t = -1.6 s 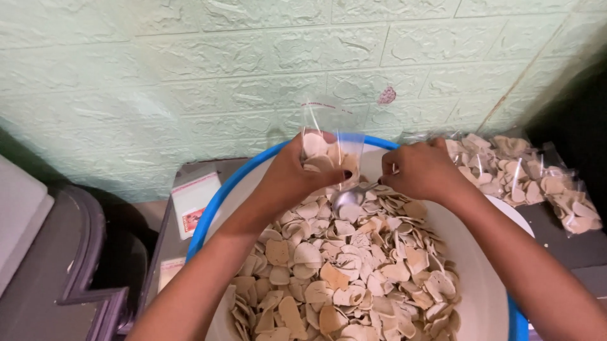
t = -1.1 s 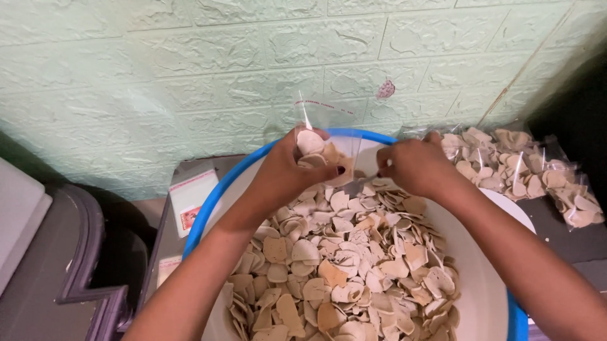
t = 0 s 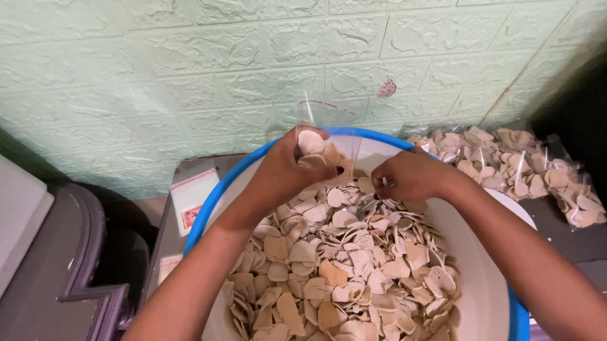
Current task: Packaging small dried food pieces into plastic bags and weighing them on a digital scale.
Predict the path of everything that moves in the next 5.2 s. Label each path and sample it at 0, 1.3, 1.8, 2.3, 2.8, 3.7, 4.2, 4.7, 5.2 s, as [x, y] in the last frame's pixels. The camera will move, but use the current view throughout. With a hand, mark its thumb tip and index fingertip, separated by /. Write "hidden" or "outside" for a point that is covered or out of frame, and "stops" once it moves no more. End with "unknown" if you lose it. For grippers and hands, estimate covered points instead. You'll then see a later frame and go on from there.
metal spoon: [372, 201] [368, 198] [372, 151] [351, 150] [376, 117] [359, 200] [357, 212] [361, 220] [365, 234]
small clear plastic bag: [327, 148] [319, 152] [323, 174] [332, 171] [330, 158] [314, 138] [314, 142] [324, 152] [323, 153]
left hand: [340, 177]/[327, 141] [327, 181]/[316, 143] [321, 204]/[322, 162] [344, 201]/[341, 160] [342, 182]/[339, 146] [331, 159]/[320, 127] [325, 164]/[313, 134] [332, 179]/[325, 149] [332, 181]/[326, 146]
right hand: [378, 196]/[387, 196] [369, 167]/[393, 179] [392, 119]/[419, 149] [369, 148]/[386, 140] [394, 114]/[405, 115] [367, 192]/[376, 185] [369, 199]/[378, 194] [371, 205]/[381, 201] [373, 221]/[383, 215]

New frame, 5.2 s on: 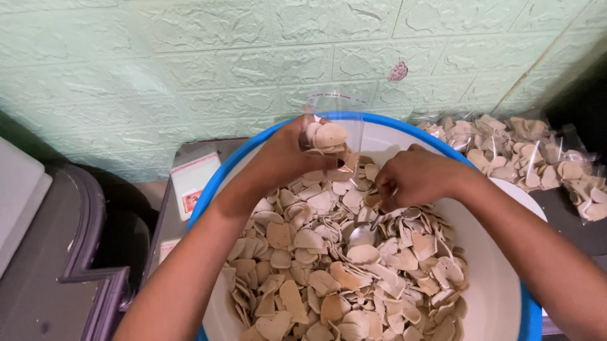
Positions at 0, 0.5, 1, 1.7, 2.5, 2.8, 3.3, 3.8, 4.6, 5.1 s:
metal spoon: [373, 224] [376, 205] [375, 134] [404, 56] [366, 115] [418, 90] outside outside [594, 156] [588, 170]
small clear plastic bag: [333, 138] [329, 147] [327, 165] [344, 136] [349, 143] [381, 144] outside [532, 227] [517, 220] [517, 220]
left hand: [342, 169]/[336, 131] [331, 177]/[333, 141] [319, 193]/[328, 157] [354, 163]/[347, 120] [360, 172]/[358, 125] [369, 176]/[375, 118] [312, 153]/[299, 105] [300, 169]/[277, 120] stops
right hand: [382, 211]/[393, 205] [383, 182]/[400, 181] [399, 110]/[421, 128] [421, 88]/[424, 99] [370, 137]/[373, 120] [411, 118]/[411, 121] outside [553, 197]/[538, 205] [591, 188]/[589, 196] [579, 193]/[572, 196]

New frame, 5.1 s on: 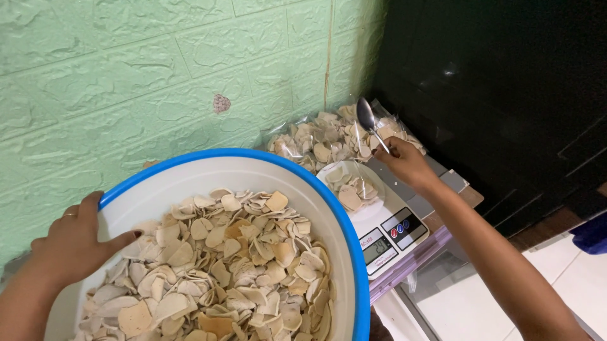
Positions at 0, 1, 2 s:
metal spoon: [375, 133] [385, 111] [398, 111]
small clear plastic bag: [352, 189] [360, 160] [386, 157]
right hand: [377, 151]/[376, 156] [380, 149]/[373, 152] [399, 127]/[394, 132]

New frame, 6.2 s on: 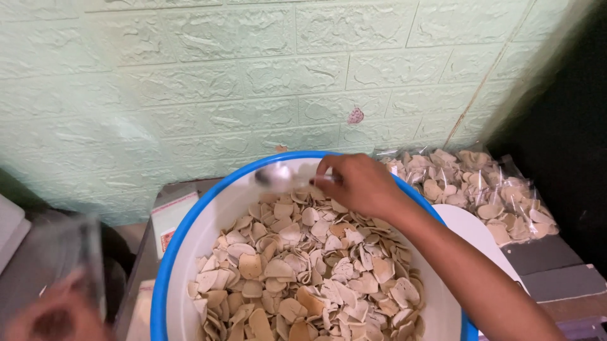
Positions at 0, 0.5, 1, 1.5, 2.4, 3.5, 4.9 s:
metal spoon: [296, 176] [345, 100] [307, 127] [307, 143] [308, 147] [300, 156] [307, 173]
small clear plastic bag: [68, 258] [326, 136] [306, 167] [305, 173] [305, 178] [303, 181] [295, 175]
left hand: [85, 264]/[91, 272] [297, 143]/[294, 143] [304, 196]/[303, 166] [299, 193]/[305, 166] [298, 200]/[297, 182] [300, 200]/[307, 171] [276, 147]/[291, 154]
right hand: [316, 181]/[321, 180] [352, 128]/[346, 142] [326, 157]/[328, 164] [327, 160]/[330, 168] [327, 161]/[330, 167] [324, 173]/[317, 180] [315, 191]/[306, 145]

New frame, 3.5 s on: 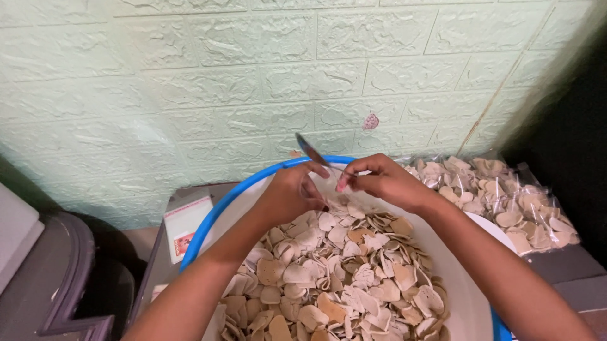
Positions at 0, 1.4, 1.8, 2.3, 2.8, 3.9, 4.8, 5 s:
metal spoon: [325, 164] [333, 181] [336, 181] [336, 170] [326, 208] [343, 194] [352, 219] [350, 223]
small clear plastic bag: [326, 189] [320, 184] [323, 182] [322, 176] [332, 209] [301, 188] [310, 182] [310, 182]
left hand: [322, 209]/[329, 179] [301, 155]/[313, 162] [302, 160]/[306, 164] [301, 173]/[302, 162] [325, 229]/[334, 196] [293, 197]/[286, 182] [299, 178]/[298, 181] [295, 184]/[300, 179]
right hand: [350, 182]/[343, 188] [342, 200]/[333, 153] [347, 195]/[337, 151] [354, 193]/[348, 154] [341, 210]/[323, 190] [368, 189]/[367, 196] [361, 211]/[358, 217] [361, 216]/[355, 221]

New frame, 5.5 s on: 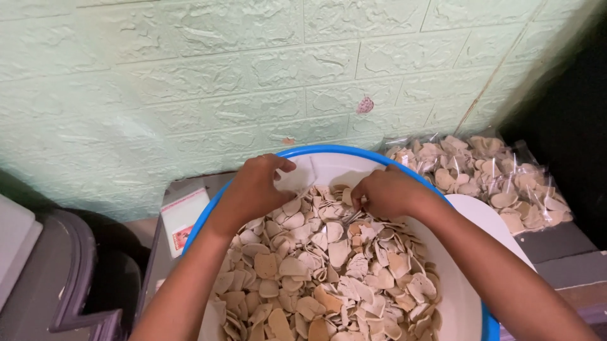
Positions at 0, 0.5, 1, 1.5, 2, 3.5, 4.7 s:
metal spoon: [351, 218] [338, 223] [345, 237] [345, 239] [336, 203] [346, 244] [343, 222]
small clear plastic bag: [299, 176] [307, 179] [306, 184] [308, 188] [312, 193] stops
left hand: [289, 195]/[291, 171] [292, 193]/[296, 173] [286, 191]/[295, 178] [291, 197]/[301, 180] [298, 203]/[312, 187] [288, 197]/[304, 181] [293, 200]/[306, 183]
right hand: [363, 209]/[358, 213] [360, 211]/[355, 213] [357, 224]/[356, 226] [354, 220]/[362, 220] [345, 178]/[368, 191] [356, 232]/[362, 227] [347, 208]/[359, 206]

